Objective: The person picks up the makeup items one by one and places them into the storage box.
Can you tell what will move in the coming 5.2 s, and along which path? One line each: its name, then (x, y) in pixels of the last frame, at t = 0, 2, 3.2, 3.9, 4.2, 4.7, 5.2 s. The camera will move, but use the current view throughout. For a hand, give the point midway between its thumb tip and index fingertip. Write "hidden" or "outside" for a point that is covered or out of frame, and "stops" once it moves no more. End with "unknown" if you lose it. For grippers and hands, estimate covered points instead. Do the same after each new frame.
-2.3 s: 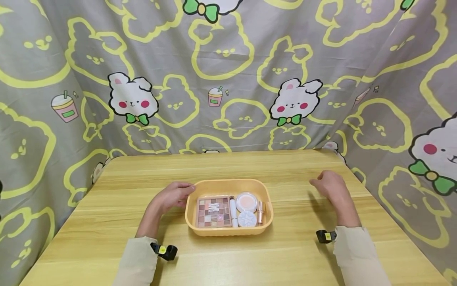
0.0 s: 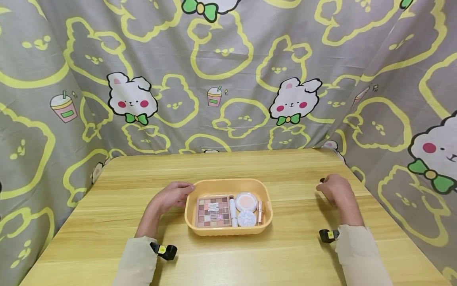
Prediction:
pink lip gloss tube: hidden (316, 190) (301, 180) (290, 179) (288, 178) (282, 177) (270, 179)
right hand: (325, 191) (324, 199) (302, 180) (289, 177) (288, 177) (281, 176) (269, 178)

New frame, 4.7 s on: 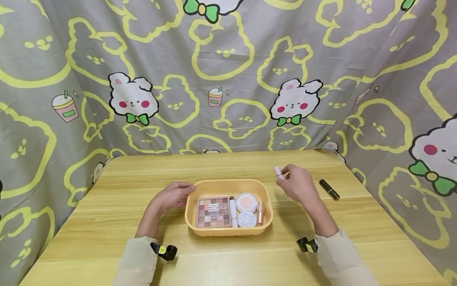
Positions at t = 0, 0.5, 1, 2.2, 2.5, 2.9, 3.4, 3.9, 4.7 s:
pink lip gloss tube: (282, 178) (270, 180) (263, 183) (241, 201) (237, 204) (235, 206) (232, 210) (230, 212) (228, 212)
right hand: (282, 177) (270, 179) (261, 183) (239, 203) (235, 206) (233, 207) (233, 211) (228, 215) (227, 217)

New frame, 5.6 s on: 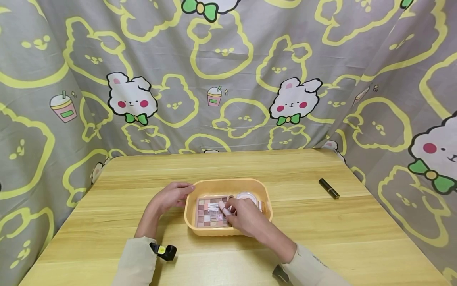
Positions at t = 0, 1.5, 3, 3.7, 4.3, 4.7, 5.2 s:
pink lip gloss tube: (227, 212) (218, 217) stops
right hand: (226, 215) (257, 180) (277, 172) (287, 170) (290, 170) (295, 170) (302, 170)

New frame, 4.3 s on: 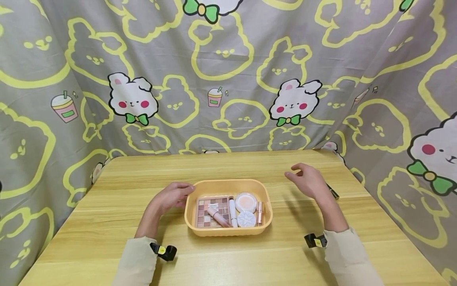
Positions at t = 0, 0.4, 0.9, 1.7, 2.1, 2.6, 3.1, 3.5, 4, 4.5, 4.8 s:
black mascara tube: (333, 191) (333, 191) (333, 191) (333, 191) (333, 191) (333, 191) (333, 191) (326, 186) (324, 189) (323, 191) (322, 193)
right hand: (290, 171) (295, 171) (302, 171) (312, 174) (315, 176) (322, 178) (325, 180) (325, 184) (326, 190) unknown

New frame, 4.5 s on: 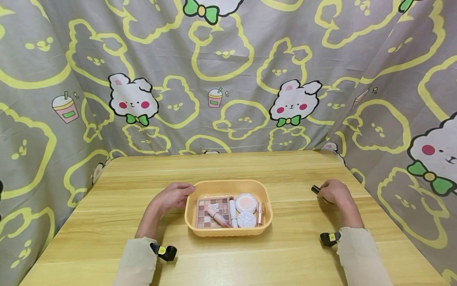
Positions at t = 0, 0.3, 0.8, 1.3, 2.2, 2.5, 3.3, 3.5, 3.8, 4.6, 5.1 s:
black mascara tube: (323, 192) (322, 193) (321, 193) (321, 193) (317, 189) (316, 188) (312, 187) (311, 187) (310, 187) (302, 187) (297, 187)

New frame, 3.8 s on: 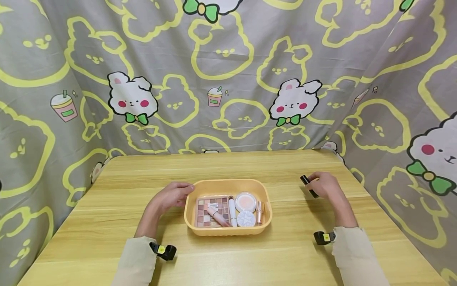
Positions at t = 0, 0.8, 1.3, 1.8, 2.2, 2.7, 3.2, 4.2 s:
black mascara tube: (309, 187) (302, 187) (296, 187) (292, 185) (285, 183) (276, 180) (269, 183) (263, 185)
right hand: (309, 185) (301, 186) (296, 186) (292, 183) (285, 180) (277, 177) (268, 180) (261, 184)

